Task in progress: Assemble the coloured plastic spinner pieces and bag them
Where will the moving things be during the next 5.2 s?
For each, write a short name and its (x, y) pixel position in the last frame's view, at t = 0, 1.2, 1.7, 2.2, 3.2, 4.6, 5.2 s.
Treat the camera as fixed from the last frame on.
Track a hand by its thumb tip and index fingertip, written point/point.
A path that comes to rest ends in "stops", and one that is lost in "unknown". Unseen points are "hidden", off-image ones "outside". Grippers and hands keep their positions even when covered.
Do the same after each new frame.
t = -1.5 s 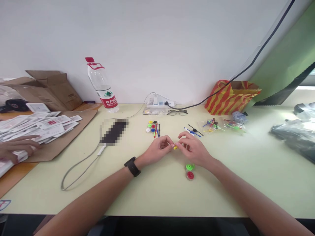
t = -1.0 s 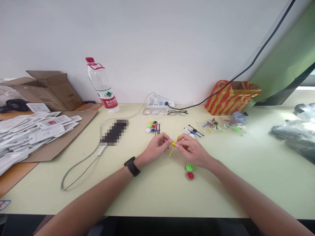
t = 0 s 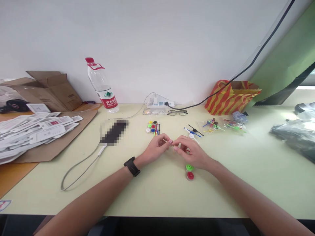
right hand: (176, 149)/(172, 148) (176, 150)/(174, 144) (177, 145)/(175, 133) (179, 142)/(178, 131) (176, 150)/(173, 136) (179, 144)/(178, 128) (179, 144)/(176, 132)

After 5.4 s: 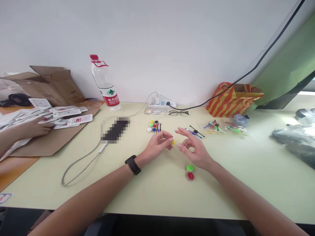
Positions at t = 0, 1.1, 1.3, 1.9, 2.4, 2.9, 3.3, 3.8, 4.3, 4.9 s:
yellow plastic spinner with stick: (174, 142) (175, 143) (175, 143) (175, 149) (176, 148) (176, 149) (176, 150) (175, 153) (174, 154) (175, 144)
left hand: (175, 140)/(173, 141) (176, 141)/(175, 143) (176, 140)/(174, 143) (177, 143)/(177, 144) (178, 143)/(177, 145) (178, 144)/(175, 145) (179, 146)/(175, 146) (179, 147)/(176, 147) (179, 148)/(176, 147) (177, 141)/(177, 143)
right hand: (179, 145)/(178, 130) (181, 142)/(179, 132) (180, 144)/(177, 133) (177, 150)/(172, 141) (177, 151)/(172, 143) (177, 151)/(172, 143) (177, 151)/(172, 145) (176, 153)/(171, 148) (177, 154)/(172, 148) (178, 147)/(173, 139)

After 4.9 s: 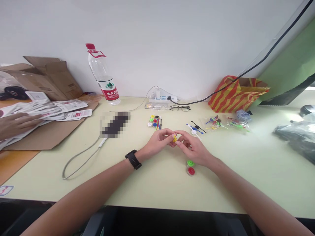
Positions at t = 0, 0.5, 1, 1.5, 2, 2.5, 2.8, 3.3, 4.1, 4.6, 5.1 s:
yellow plastic spinner with stick: (175, 139) (175, 138) (175, 139) (177, 141) (178, 143) (178, 143) (178, 143) (179, 144) stops
right hand: (178, 143)/(173, 134) (179, 140)/(175, 132) (178, 141)/(175, 132) (177, 144)/(173, 136) (177, 145)/(173, 136) (176, 146)/(173, 137) (176, 146)/(173, 137) (175, 147)/(173, 139) stops

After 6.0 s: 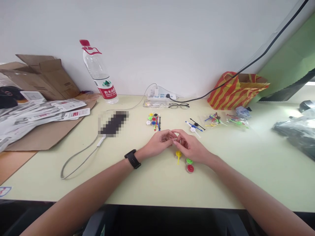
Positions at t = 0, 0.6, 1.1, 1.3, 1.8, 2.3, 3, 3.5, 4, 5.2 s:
yellow plastic spinner with stick: (179, 154) (180, 151) (185, 125) stops
green plastic spinner disc: (190, 161) (190, 161) (190, 161) (188, 161) (187, 160) (178, 154) (178, 150) (177, 148) (174, 144) (174, 144)
green plastic stick: hidden (194, 158) (194, 158) (194, 158) (194, 158) (194, 158) (183, 152) hidden hidden hidden
left hand: (178, 141)/(178, 141) (176, 136)/(175, 137) (176, 137)/(174, 139) (176, 138)/(174, 140) (178, 142)/(176, 144) (179, 147)/(179, 146) (181, 154)/(179, 152) (180, 148)/(179, 148) stops
right hand: (176, 143)/(171, 134) (181, 139)/(176, 133) (184, 151)/(183, 150) (188, 163)/(185, 160) (187, 165)/(180, 159) (186, 159)/(182, 155) (188, 155)/(183, 156) (184, 151)/(183, 151) (184, 148)/(181, 148) (182, 148)/(181, 149)

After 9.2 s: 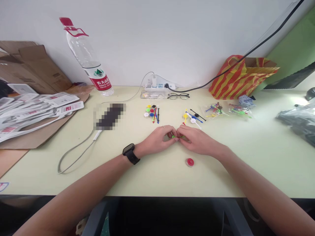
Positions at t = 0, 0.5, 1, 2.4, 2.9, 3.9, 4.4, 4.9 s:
green plastic spinner disc: (174, 137) (174, 136) (174, 136) (173, 132) (172, 130) (172, 128) (171, 130) (171, 132)
green plastic stick: hidden hidden hidden (179, 130) (176, 130) (170, 129) (174, 130) (176, 131)
left hand: (177, 139)/(178, 139) (177, 140)/(178, 139) (177, 140)/(178, 139) (177, 136)/(176, 133) (176, 135)/(175, 131) (176, 133)/(176, 129) (175, 134)/(176, 130) (174, 135)/(172, 135)
right hand: (182, 139)/(181, 141) (181, 140)/(181, 141) (182, 140)/(181, 141) (190, 131)/(184, 131) (188, 129)/(183, 126) (177, 130)/(176, 129) (177, 131)/(177, 133) (177, 133)/(176, 133)

